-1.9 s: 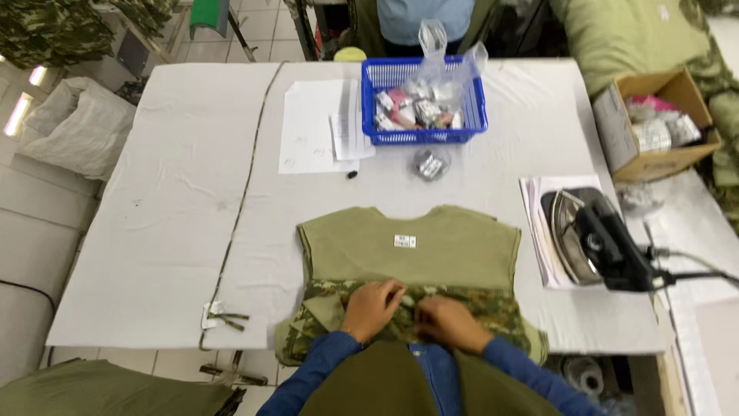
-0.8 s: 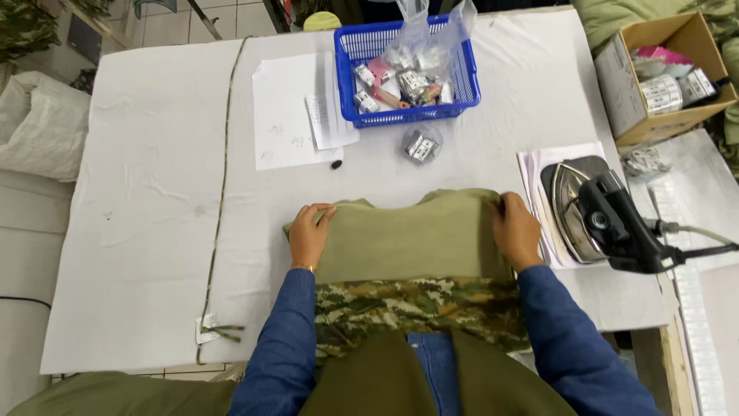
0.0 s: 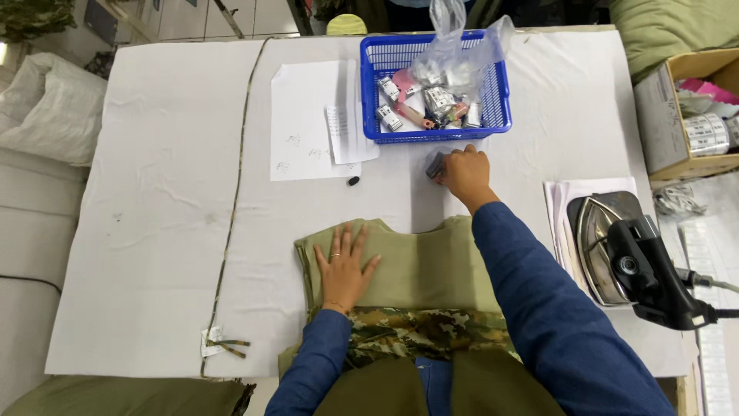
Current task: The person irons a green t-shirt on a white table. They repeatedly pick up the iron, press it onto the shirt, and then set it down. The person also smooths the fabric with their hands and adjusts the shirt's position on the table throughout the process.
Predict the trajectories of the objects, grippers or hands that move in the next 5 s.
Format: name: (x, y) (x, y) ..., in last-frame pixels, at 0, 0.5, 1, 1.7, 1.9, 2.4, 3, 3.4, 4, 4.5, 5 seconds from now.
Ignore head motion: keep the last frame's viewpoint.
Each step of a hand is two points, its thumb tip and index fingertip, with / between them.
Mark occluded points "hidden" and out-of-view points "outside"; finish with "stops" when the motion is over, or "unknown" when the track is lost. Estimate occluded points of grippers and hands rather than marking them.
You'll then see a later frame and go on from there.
black steam iron: (635, 261) (635, 261) (635, 261) (635, 261) (635, 261) (635, 261) (527, 254) (436, 259) (625, 250) (634, 255) (634, 255)
green and camouflage shirt panel: hidden hidden hidden hidden hidden hidden hidden hidden hidden (425, 347) (422, 285)
small white size label: hidden (453, 211) (419, 262) stops
left hand: (378, 256)/(365, 225) (378, 258)/(364, 229) (396, 266)/(367, 238) (407, 266)/(371, 230) (408, 266)/(372, 231) (370, 253)/(347, 232) (294, 271)/(283, 260) (304, 266)/(296, 253) (334, 278)/(333, 265) (435, 357)/(423, 333) (340, 275)/(335, 265)
right hand: (439, 180)/(450, 168) (439, 210)/(449, 204) (427, 267)/(449, 260) (424, 265)/(445, 257) (424, 264)/(445, 257) (582, 233)/(602, 216) (507, 248)/(522, 226) (395, 275)/(398, 245) (607, 222)/(658, 200) (431, 336)/(437, 340) (502, 267)/(504, 257)

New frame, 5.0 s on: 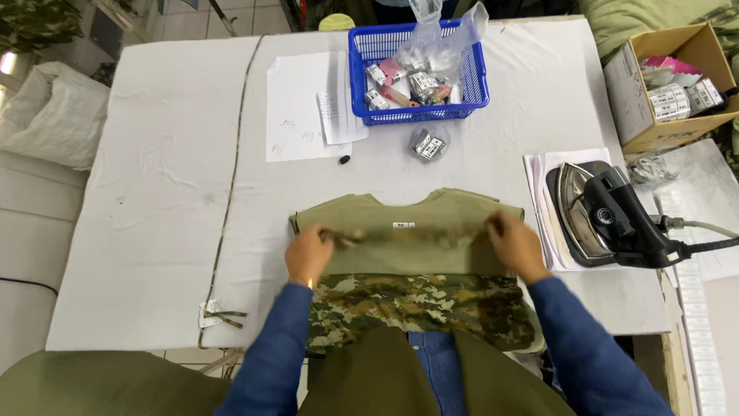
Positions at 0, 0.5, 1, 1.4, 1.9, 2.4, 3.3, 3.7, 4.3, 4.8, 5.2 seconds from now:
black steam iron: (610, 216) (610, 216) (610, 216) (610, 216) (610, 216) (610, 216) (399, 218) (541, 207) (608, 217) stops
small white size label: hidden hidden (428, 152) (411, 220) (402, 227) stops
left hand: (332, 242)/(329, 235) (333, 204)/(322, 196) (371, 225)/(358, 201) (377, 228)/(365, 201) (392, 230)/(361, 201) (393, 228)/(363, 199) (310, 217)/(310, 206) (331, 212)/(328, 204) (361, 216)/(356, 212) (415, 319)/(407, 307) (406, 287)/(404, 293)
right hand: (488, 232)/(489, 224) (486, 201)/(496, 188) (432, 145)/(435, 142) (411, 223)/(422, 214) (410, 229)/(433, 226) (412, 229)/(433, 225) (362, 236)/(371, 218) (506, 187)/(527, 177) (446, 270)/(459, 264) (427, 320)/(432, 313) (426, 286)/(427, 291)

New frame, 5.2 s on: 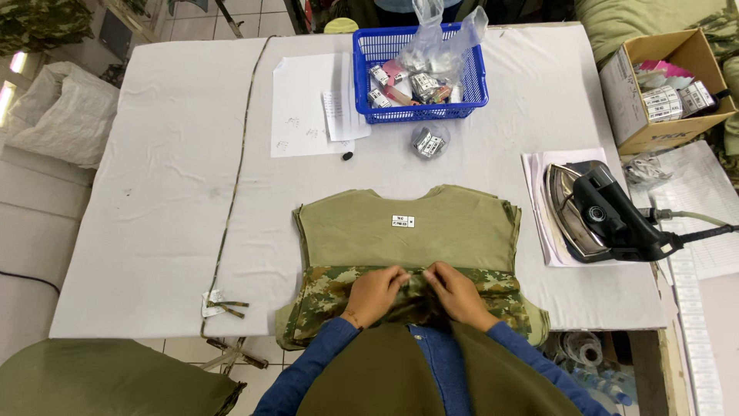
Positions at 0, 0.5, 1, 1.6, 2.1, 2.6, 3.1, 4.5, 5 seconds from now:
black steam iron: (603, 215) (603, 215) (603, 215) (603, 215) (603, 215) (603, 215) (603, 215) (598, 207) (401, 209)
green and camouflage shirt panel: (416, 290) (411, 259) (414, 238) (404, 236) (400, 232) (406, 225) (408, 218) stops
small white size label: hidden hidden hidden hidden (441, 135) (414, 206) (406, 220) stops
left hand: (406, 276)/(405, 283) (354, 248)/(355, 248) (335, 198)/(332, 199) (377, 213)/(362, 189) (460, 257)/(447, 257) (493, 318)/(499, 320) (392, 220)/(364, 189) (336, 203)/(317, 189) (313, 205)/(308, 194)
right hand: (426, 276)/(428, 281) (482, 259)/(481, 246) (492, 195)/(494, 191) (444, 148)/(445, 144) (436, 142)/(445, 130) (403, 209)/(425, 204) (417, 220)/(433, 210) (586, 178)/(613, 186) (367, 215)/(374, 197)

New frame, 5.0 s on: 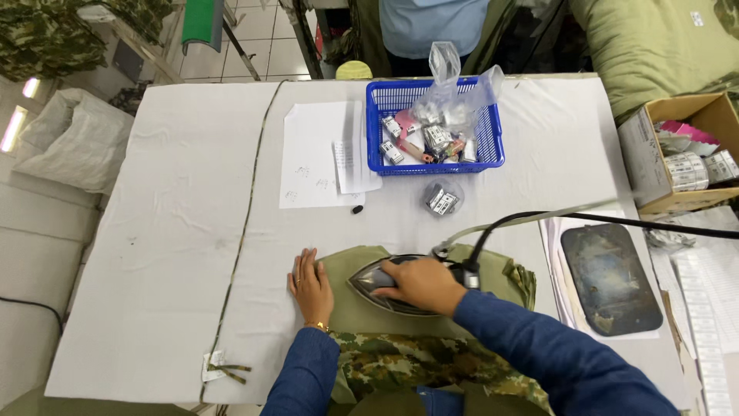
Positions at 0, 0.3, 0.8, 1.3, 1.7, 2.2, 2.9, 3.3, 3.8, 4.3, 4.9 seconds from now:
black steam iron: (413, 284) (497, 279) (620, 284) stops
green and camouflage shirt panel: hidden hidden hidden (431, 368) (427, 311) (427, 309) (429, 311) (424, 310) (427, 308) (420, 309) (420, 309)
left hand: (321, 265)/(315, 252) (323, 264)/(319, 252) (369, 299)/(366, 283) (419, 370)/(427, 346) (351, 284)/(348, 279) (363, 258)/(352, 255) (374, 270)/(363, 268) (344, 243)/(347, 242) (370, 259)/(363, 251) (433, 310)/(428, 275) (417, 290)/(416, 266)
right hand: (379, 295)/(385, 271) (464, 277)/(483, 263) (595, 264)/(617, 245) (434, 347)/(446, 347) (505, 291)/(505, 281) (493, 270)/(505, 271) (502, 263)/(501, 259) (501, 257)/(499, 255) (480, 281)/(487, 271) (439, 209)/(447, 199) (431, 270)/(437, 261)

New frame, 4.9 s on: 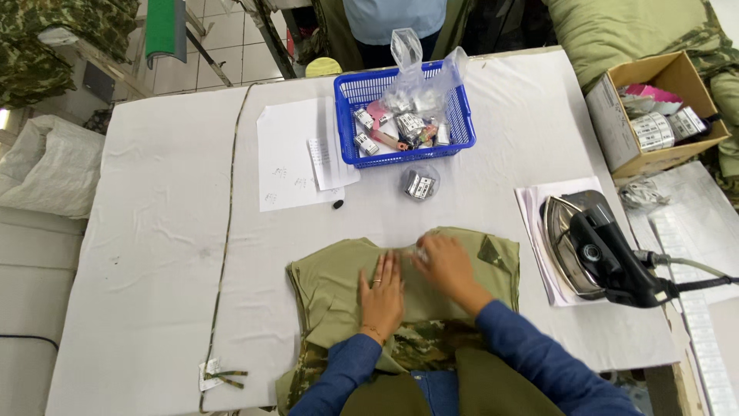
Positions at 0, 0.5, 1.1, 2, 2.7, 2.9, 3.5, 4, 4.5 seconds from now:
black steam iron: (598, 252) (598, 252) (598, 252) (598, 251) (405, 271) (493, 256) (606, 259) stops
green and camouflage shirt panel: hidden hidden hidden hidden hidden hidden (389, 341) (389, 325) (413, 297)
small white size label: (420, 253) (409, 274) (404, 274) (403, 272) (403, 272) (403, 272) (403, 272) (403, 272) hidden
left hand: (402, 279)/(399, 255) (364, 273)/(335, 254) (393, 276)/(358, 249) (333, 267)/(316, 249) (301, 265)/(298, 253) (359, 294)/(354, 300) (384, 305)/(383, 316) (381, 278)/(372, 278) (350, 292)/(334, 285)
right hand: (414, 258)/(419, 247) (413, 280)/(425, 265) (415, 275)/(436, 268) (586, 224)/(611, 219) (369, 294)/(372, 264) (468, 258)/(485, 242) (414, 310)/(432, 282) (408, 350)/(403, 329) (488, 270)/(482, 260)

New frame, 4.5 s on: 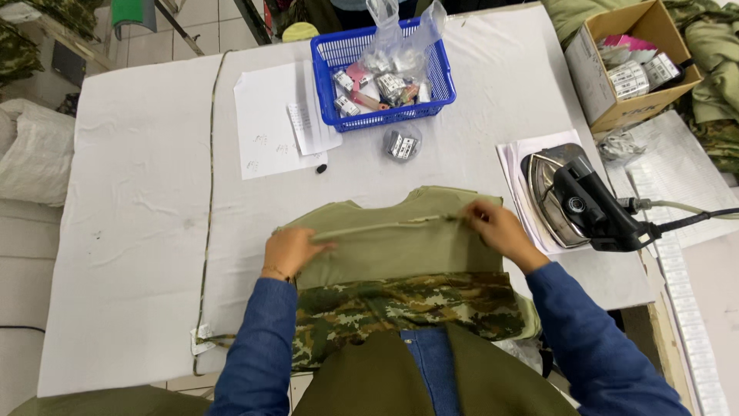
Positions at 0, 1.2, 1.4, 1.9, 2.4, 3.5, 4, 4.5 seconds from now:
left hand: (333, 247)/(317, 243) (326, 206)/(314, 188) (389, 247)/(385, 220) (371, 237)/(361, 212) (350, 230)/(332, 206) (363, 240)/(357, 218) (374, 235)/(340, 209) (378, 238)/(338, 208)
right hand: (468, 219)/(462, 212) (455, 197)/(462, 189) (452, 207)/(465, 200) (462, 200)/(456, 190) (458, 212)/(474, 188) (386, 241)/(404, 228) (392, 235)/(414, 227) (392, 235)/(413, 226)

